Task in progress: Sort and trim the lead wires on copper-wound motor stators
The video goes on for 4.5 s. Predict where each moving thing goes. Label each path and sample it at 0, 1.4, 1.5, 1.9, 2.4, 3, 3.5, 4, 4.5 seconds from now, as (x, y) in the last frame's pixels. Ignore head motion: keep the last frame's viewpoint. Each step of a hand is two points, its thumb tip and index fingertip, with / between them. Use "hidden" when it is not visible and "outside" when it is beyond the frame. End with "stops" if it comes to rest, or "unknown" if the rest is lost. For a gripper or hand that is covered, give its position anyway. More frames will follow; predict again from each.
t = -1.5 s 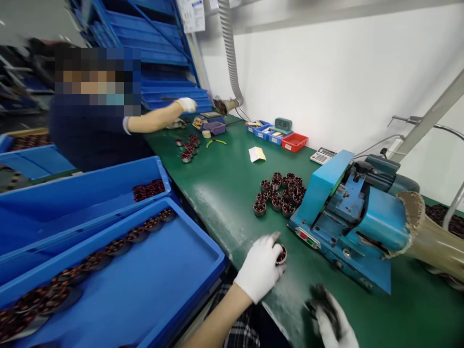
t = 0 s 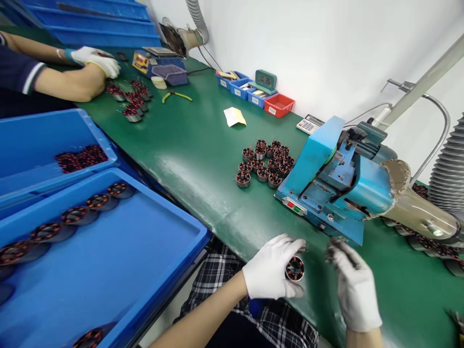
left hand: (301, 295)/(305, 242) (300, 293)/(302, 257) (300, 293)/(302, 257) (302, 293)/(301, 259) (302, 287)/(301, 261) (297, 285)/(303, 254) (297, 283)/(303, 249) (299, 285)/(302, 253) (337, 333)/(337, 259)
right hand: (332, 252)/(334, 243) (303, 277)/(309, 260) (302, 271)/(309, 258) (309, 264)/(309, 271) (312, 265)/(309, 272) (304, 283)/(299, 279) (317, 272)/(312, 266) (328, 278)/(315, 269) (304, 279)/(295, 261)

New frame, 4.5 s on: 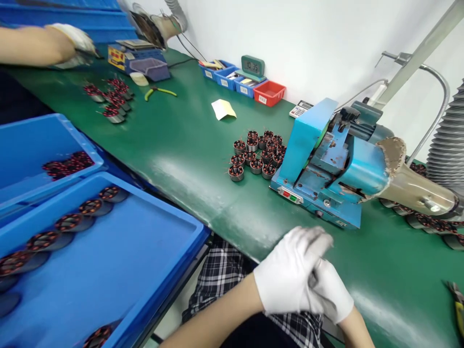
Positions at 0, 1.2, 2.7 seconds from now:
left hand: (335, 313)/(332, 243) (302, 261)/(305, 260) (303, 295)/(320, 287)
right hand: (304, 265)/(293, 249) (329, 255)/(327, 254) (320, 267)/(314, 275)

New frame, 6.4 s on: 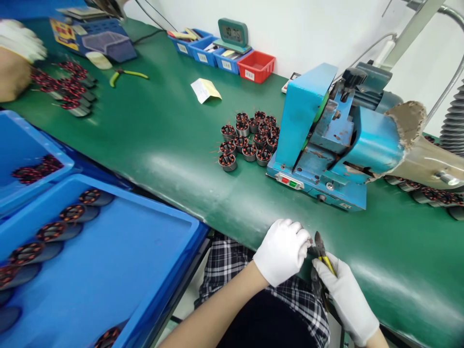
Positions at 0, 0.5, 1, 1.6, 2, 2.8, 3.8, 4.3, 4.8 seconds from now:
copper-wound motor stator: (227, 161) (227, 161) (227, 161) (227, 161) (227, 161) (227, 161) (227, 161) (274, 216) (287, 227)
yellow-handled cutting pliers: (323, 257) (392, 270) (427, 280) outside outside outside hidden hidden hidden
left hand: (306, 244)/(305, 244) (307, 247)/(306, 247) (284, 252)/(288, 248) (288, 243)/(292, 239) (289, 242)/(291, 240) (326, 265)/(338, 261) (235, 180)/(214, 161) (272, 233)/(274, 198) (290, 233)/(297, 202)
right hand: (310, 260)/(307, 253) (382, 269)/(386, 261) (420, 275)/(426, 257) (341, 244)/(339, 224) (407, 211)/(424, 211) (387, 210)/(388, 204) unknown

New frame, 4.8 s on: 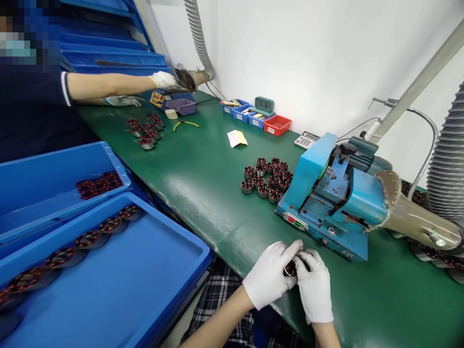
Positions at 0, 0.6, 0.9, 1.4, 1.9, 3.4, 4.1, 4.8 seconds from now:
copper-wound motor stator: (290, 268) (290, 269) (292, 270) (293, 274) (287, 277) (291, 277) stops
left hand: (292, 276)/(301, 243) (292, 283)/(301, 247) (301, 285)/(297, 246) (302, 293)/(299, 249) (287, 285)/(304, 252) (304, 301)/(299, 262) (303, 295)/(298, 264) (302, 293)/(299, 263)
right hand: (294, 256)/(290, 256) (293, 264)/(291, 257) (343, 257)/(342, 254) (331, 257)/(330, 256) (288, 274)/(283, 273) (305, 284)/(307, 286) (302, 274)/(301, 279) (302, 280)/(301, 284)

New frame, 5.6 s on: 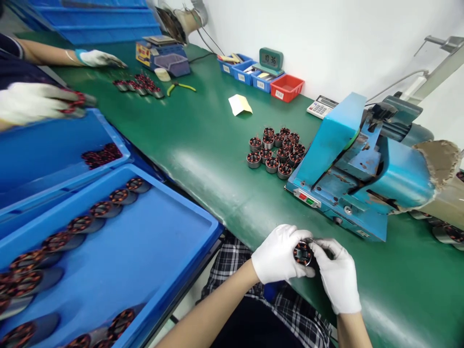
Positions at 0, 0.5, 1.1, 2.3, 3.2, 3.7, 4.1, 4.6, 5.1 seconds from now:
copper-wound motor stator: (303, 252) (304, 254) (304, 255) (305, 264) (307, 263) hidden hidden hidden (297, 259)
left hand: (313, 277)/(311, 239) (314, 281)/(313, 237) (301, 276)/(301, 274) (314, 283)/(314, 257) (301, 265)/(316, 254) (302, 268)/(309, 267) (303, 268)/(309, 266) (304, 267)/(308, 265) (303, 283)/(310, 244)
right hand: (312, 245)/(309, 250) (328, 252)/(324, 254) (318, 266)/(314, 270) (329, 270)/(317, 266) (312, 264)/(303, 260) (344, 253)/(337, 262) (327, 263)/(322, 265) (329, 272)/(329, 262) (315, 263)/(308, 260)

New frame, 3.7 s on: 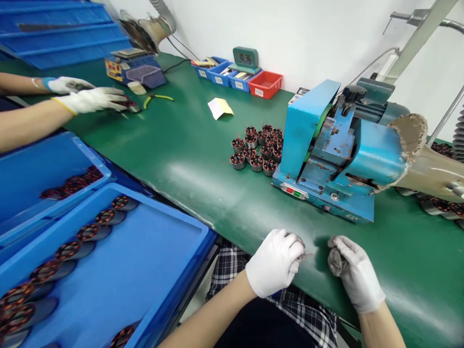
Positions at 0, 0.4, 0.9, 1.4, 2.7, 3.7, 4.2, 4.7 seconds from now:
copper-wound motor stator: hidden hidden hidden (288, 252) (300, 267) (294, 247) (292, 243) hidden
yellow-handled cutting pliers: hidden hidden hidden hidden outside outside outside (409, 300)
left hand: (294, 260)/(300, 259) (295, 260)/(301, 257) (296, 258)/(300, 256) (296, 274)/(299, 236) (302, 287)/(316, 258) (297, 269)/(303, 241) (311, 272)/(314, 248) (309, 252)/(309, 255)
right hand: (332, 239)/(327, 249) (319, 251)/(315, 254) (321, 260)/(320, 251) (306, 254)/(300, 252) (321, 261)/(316, 263) (318, 251)/(308, 254) unknown

